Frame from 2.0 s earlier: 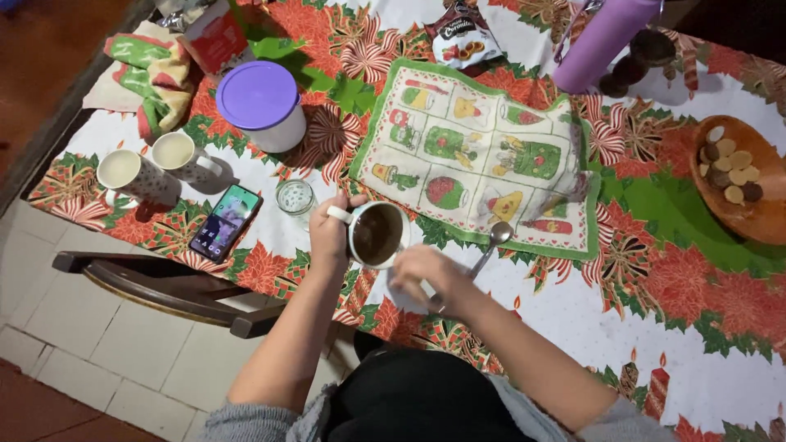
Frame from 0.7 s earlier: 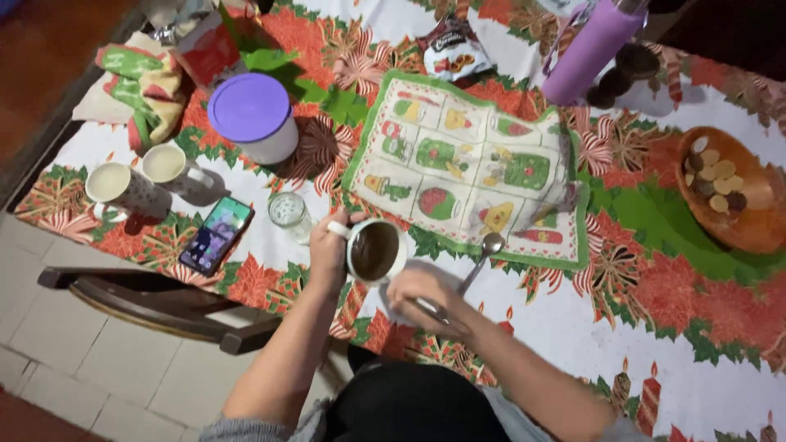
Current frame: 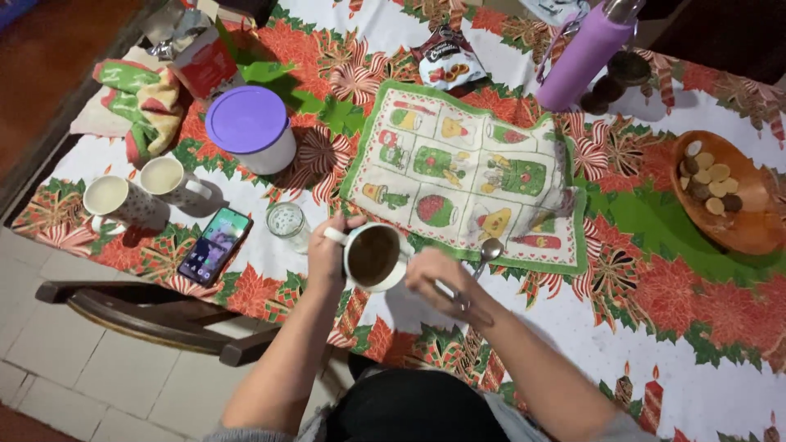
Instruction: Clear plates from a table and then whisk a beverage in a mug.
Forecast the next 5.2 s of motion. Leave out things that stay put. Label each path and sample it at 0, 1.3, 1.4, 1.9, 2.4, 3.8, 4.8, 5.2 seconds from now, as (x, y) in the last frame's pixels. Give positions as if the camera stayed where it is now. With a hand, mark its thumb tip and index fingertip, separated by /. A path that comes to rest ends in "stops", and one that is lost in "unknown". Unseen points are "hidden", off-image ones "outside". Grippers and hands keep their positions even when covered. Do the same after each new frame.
white mug of coffee mixture: (375, 255) (387, 260) (384, 259) (384, 263) (391, 267) (364, 261) (370, 257) (366, 263)
small metal whisk: (426, 277) (426, 295) (425, 293) (435, 284) (430, 288) (400, 303) (415, 303) (414, 295)
left hand: (336, 213)/(358, 221) (350, 216)/(371, 224) (346, 215)/(368, 224) (342, 220)/(364, 228) (354, 221)/(376, 227) (317, 221)/(344, 226) (319, 219)/(347, 223) (319, 225)/(344, 230)
right hand: (411, 281)/(419, 289) (407, 298)/(418, 301) (406, 298)/(419, 301) (422, 287)/(425, 292) (410, 292)/(415, 293) (379, 310)/(395, 313) (400, 306)/(397, 305) (404, 298)/(406, 307)

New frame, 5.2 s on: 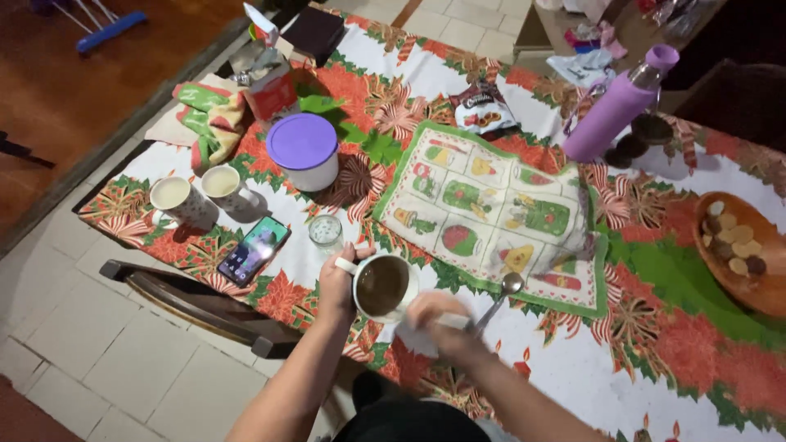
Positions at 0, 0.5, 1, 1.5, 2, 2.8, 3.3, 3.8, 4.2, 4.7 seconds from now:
white mug of coffee mixture: (384, 286) (393, 287) (393, 290) (392, 289) (391, 283) (392, 286) (395, 283) (396, 278) (399, 271) (404, 277)
small metal whisk: (430, 317) (432, 328) (441, 316) (440, 317) (443, 305) (442, 302) (440, 296) (446, 300) (435, 318) (441, 321)
left hand: (346, 244)/(368, 252) (357, 246)/(376, 254) (357, 247)/(377, 255) (357, 246)/(377, 256) (358, 244)/(378, 251) (358, 244)/(378, 253) (363, 243)/(381, 250) (362, 237)/(379, 243) (367, 234)/(384, 239) (371, 236)/(392, 245)
right hand: (420, 318)/(421, 329) (417, 331)/(421, 334) (427, 309)/(427, 321) (424, 314)/(424, 320) (430, 302)/(430, 304) (430, 298)/(427, 301) (430, 297)/(426, 295) (434, 296)/(432, 307) (416, 317)/(420, 320) (425, 324)/(429, 325)

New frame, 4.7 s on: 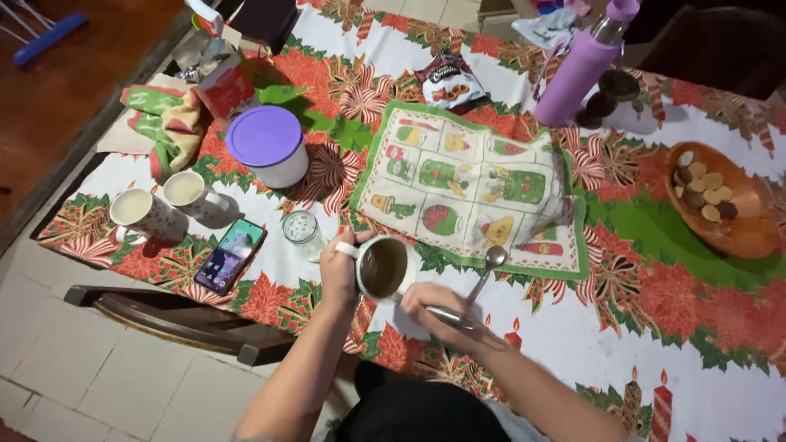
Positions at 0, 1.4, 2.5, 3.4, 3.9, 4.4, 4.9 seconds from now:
small metal whisk: (424, 307) (444, 278) (438, 293) (428, 306) (422, 310) (426, 301) (428, 296)
right hand: (408, 312)/(413, 312) (435, 274)/(436, 292) (425, 295)/(424, 295) (410, 319)/(421, 319) (403, 319)/(413, 319) (403, 308)/(411, 310) (406, 301)/(412, 311)

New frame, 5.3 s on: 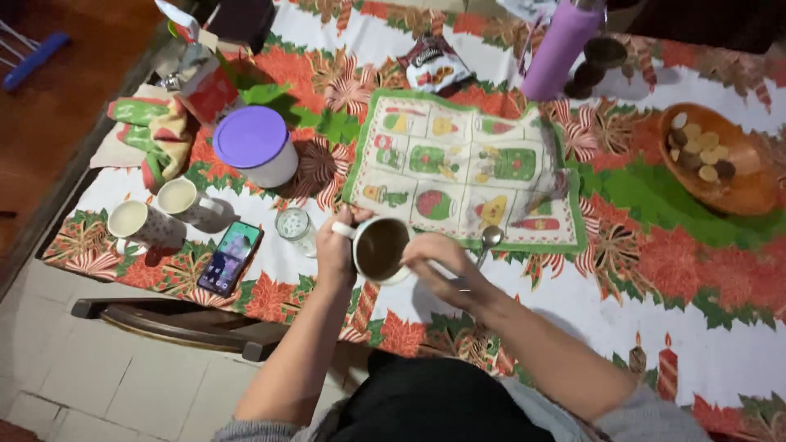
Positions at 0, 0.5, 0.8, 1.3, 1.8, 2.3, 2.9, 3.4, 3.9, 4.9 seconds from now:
white mug of coffee mixture: (383, 248) (381, 246) (385, 250) (384, 255) (390, 278) (387, 286) (381, 278) (376, 263) (382, 265) (396, 279)
small metal whisk: (427, 262) (427, 261) (423, 290) (420, 297) (435, 292) (435, 315) (434, 301) (433, 294) (427, 308) (448, 277)
left hand: (342, 208)/(363, 216) (338, 208)/(361, 215) (344, 212)/(367, 219) (340, 217)/(361, 226) (353, 237)/(372, 248) (353, 244)/(375, 256) (342, 238)/(363, 248) (336, 222)/(358, 235) (345, 222)/(367, 233) (355, 240)/(376, 248)
right hand: (407, 264)/(406, 262) (403, 262)/(410, 265) (396, 297)/(412, 295) (403, 309)/(408, 312) (403, 292)/(414, 287) (410, 329)/(420, 324) (408, 310)/(415, 306) (413, 300)/(414, 301) (409, 319)/(409, 319) (436, 275)/(445, 288)

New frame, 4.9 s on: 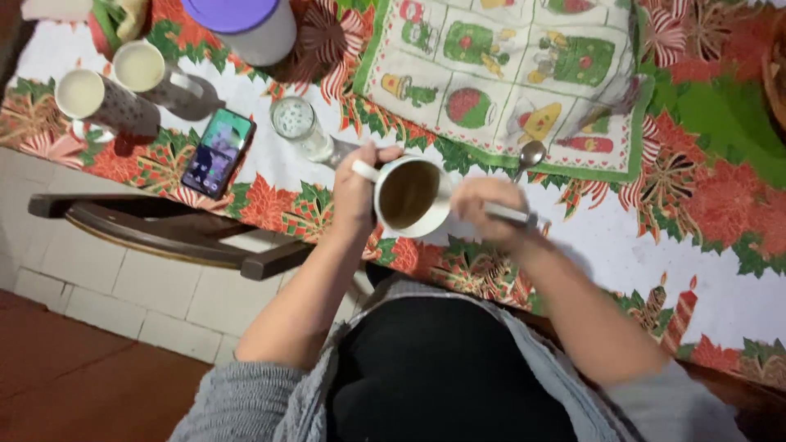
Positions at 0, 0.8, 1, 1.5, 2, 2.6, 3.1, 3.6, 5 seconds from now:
white mug of coffee mixture: (411, 195) (402, 186) (412, 195) (401, 183) (401, 180) (409, 184) (392, 186) (419, 192) (407, 203)
small metal whisk: (476, 206) (437, 249) (451, 227) (462, 210) (453, 244) (459, 224) (436, 203) (463, 193) (443, 207)
left hand: (366, 143)/(391, 155) (360, 133)/(385, 145) (378, 140)/(401, 151) (356, 129)/(377, 139) (356, 123)/(381, 137) (362, 130)/(388, 140) (342, 149)/(369, 153) (374, 165)/(414, 164) (362, 179)/(388, 175)
right hand: (463, 203)/(470, 218) (417, 252)/(412, 254) (426, 224)/(421, 229) (438, 204)/(441, 211) (426, 254)/(426, 253) (436, 223)/(437, 225) (455, 225)/(459, 210) (487, 208)/(498, 190) (448, 220)/(450, 206)

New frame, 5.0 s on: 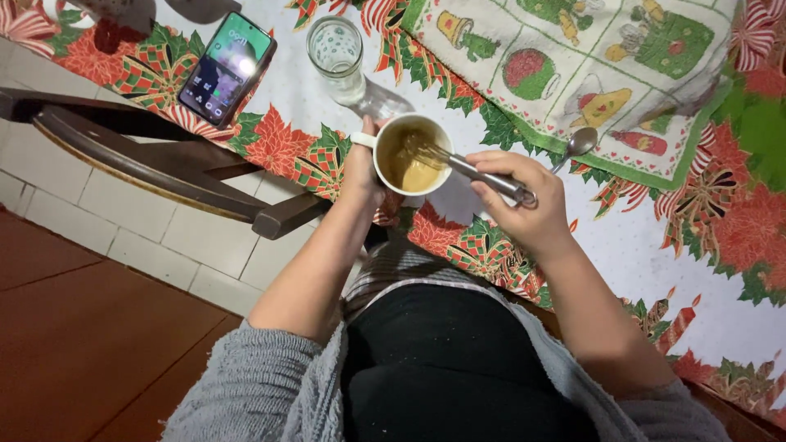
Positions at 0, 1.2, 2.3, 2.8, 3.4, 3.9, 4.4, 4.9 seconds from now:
white mug of coffee mixture: (411, 155) (412, 153) (404, 113) (406, 107) (411, 108) (403, 104) (397, 114) (394, 111)
small metal whisk: (470, 171) (457, 134) (481, 168) (478, 166) (462, 179) (461, 175) (451, 178) (445, 179)
left hand: (364, 117)/(395, 118) (367, 105)/(402, 112) (347, 45)/(388, 56) (345, 40)/(388, 49) (354, 39)/(393, 51) (349, 40)/(387, 52) (345, 49)/(379, 60) (339, 48)/(374, 56)
right hand: (473, 186)/(479, 170) (449, 135)/(448, 127) (466, 167)/(464, 172) (470, 169)/(465, 176) (458, 182)/(439, 189) (456, 180)/(447, 196) (447, 184)/(444, 197) (434, 191)/(428, 186)

